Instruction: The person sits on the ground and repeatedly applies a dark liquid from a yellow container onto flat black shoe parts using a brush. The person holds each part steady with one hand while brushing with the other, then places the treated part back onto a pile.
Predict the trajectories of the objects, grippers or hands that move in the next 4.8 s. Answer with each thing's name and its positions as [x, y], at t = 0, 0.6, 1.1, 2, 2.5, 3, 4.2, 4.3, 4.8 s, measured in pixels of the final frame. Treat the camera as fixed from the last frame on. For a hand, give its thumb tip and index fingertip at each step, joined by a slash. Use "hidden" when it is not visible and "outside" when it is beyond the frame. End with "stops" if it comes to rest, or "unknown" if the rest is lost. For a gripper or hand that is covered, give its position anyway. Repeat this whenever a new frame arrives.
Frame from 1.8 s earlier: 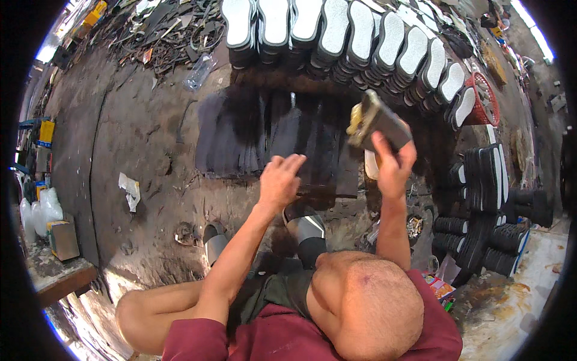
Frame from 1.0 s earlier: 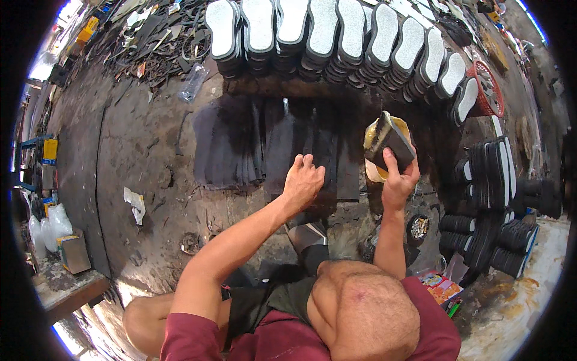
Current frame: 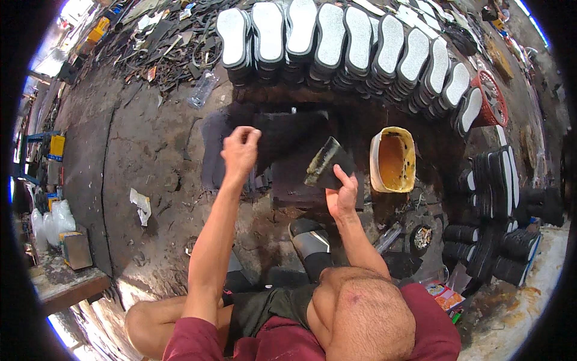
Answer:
dark glue spreader: [329, 165] [332, 163] [330, 161] [404, 155] [396, 158] [433, 178] [262, 191] [281, 112] [289, 195]
black rubber sheet: [287, 137] [248, 138] [239, 132] [234, 150] stops
left hand: [259, 132]/[255, 132] [241, 174]/[240, 170] [208, 158]/[207, 153] [293, 160]/[270, 139] [306, 168]/[288, 137] [297, 199]/[306, 177] [314, 199]/[318, 178] [312, 197]/[321, 175] [346, 236]/[356, 217]
right hand: [338, 166]/[339, 154] [339, 163]/[340, 151] [337, 163]/[338, 152] [406, 162]/[413, 149] [402, 157]/[408, 148] [445, 181]/[444, 169] [280, 172]/[261, 174] [295, 125]/[281, 119] [292, 205]/[279, 197]

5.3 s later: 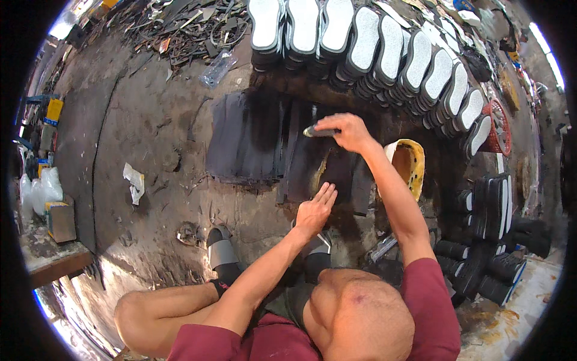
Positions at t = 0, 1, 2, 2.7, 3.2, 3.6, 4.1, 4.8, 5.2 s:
dark glue spreader: [320, 131] [348, 134] [321, 144] [400, 153] [413, 149] [373, 126] [342, 136] [316, 115] [295, 185]
black rubber sheet: [319, 155] [319, 155] [319, 155] [319, 153] [300, 110] [249, 138] stops
left hand: [323, 205]/[336, 190] [313, 202]/[333, 180] [290, 202]/[279, 185] [311, 167]/[292, 162] [290, 144]/[282, 129] [231, 167]/[217, 153] [315, 203]/[323, 186] [312, 197]/[326, 172] [343, 232]/[352, 219]
right hand: [335, 126]/[320, 121] [355, 144]/[355, 132] [332, 151]/[321, 141] [395, 167]/[403, 148] [409, 159]/[419, 144] [372, 132]/[379, 113] [339, 141]/[348, 133] [324, 125]/[314, 115] [299, 196]/[286, 186]

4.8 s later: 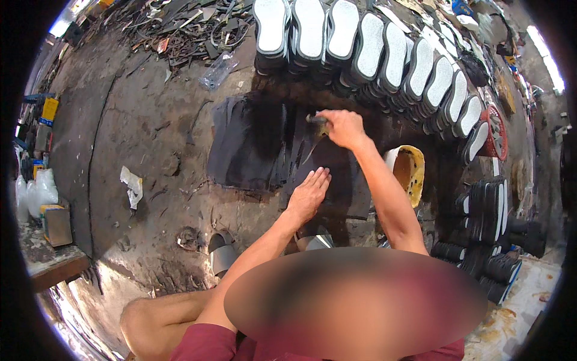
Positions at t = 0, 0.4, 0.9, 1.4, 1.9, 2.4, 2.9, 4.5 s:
dark glue spreader: [318, 120] [297, 190] [334, 138] [357, 141] [320, 153] [322, 183] [329, 215] [343, 142]
black rubber sheet: [322, 157] [322, 157] [322, 157] [322, 157] [322, 157] [322, 157] [329, 163] [248, 143]
left hand: [313, 202]/[328, 176] [344, 236]/[352, 222] [325, 207]/[334, 190] [322, 209]/[333, 193] [320, 209]/[332, 186] [287, 207]/[280, 192] [305, 188]/[297, 180] [312, 211]/[323, 194]
right hand: [326, 130]/[317, 120] [302, 201]/[288, 191] [347, 139]/[332, 131] [362, 150]/[352, 139] [338, 153]/[329, 138] [335, 189]/[321, 182] [345, 225]/[329, 216] [346, 147]/[356, 136]

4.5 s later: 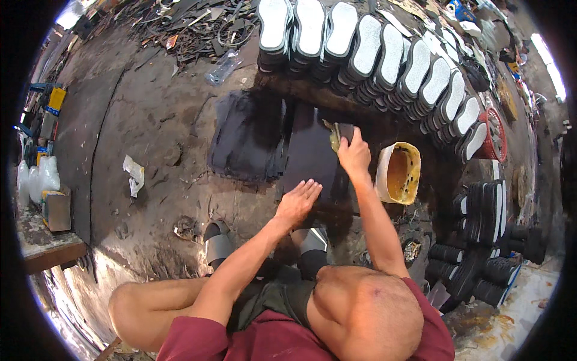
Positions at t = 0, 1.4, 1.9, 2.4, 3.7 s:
dark glue spreader: [340, 135] [325, 154] [326, 104] [348, 163] [323, 127]
left hand: [308, 203]/[319, 186] [333, 224]/[350, 207] [324, 205]/[342, 186] [322, 203]/[337, 190] [301, 200]/[295, 184]
right hand: [343, 140]/[353, 130] [331, 163]/[328, 150] [334, 113]/[323, 105] [355, 170]/[346, 161] [335, 132]/[324, 124]

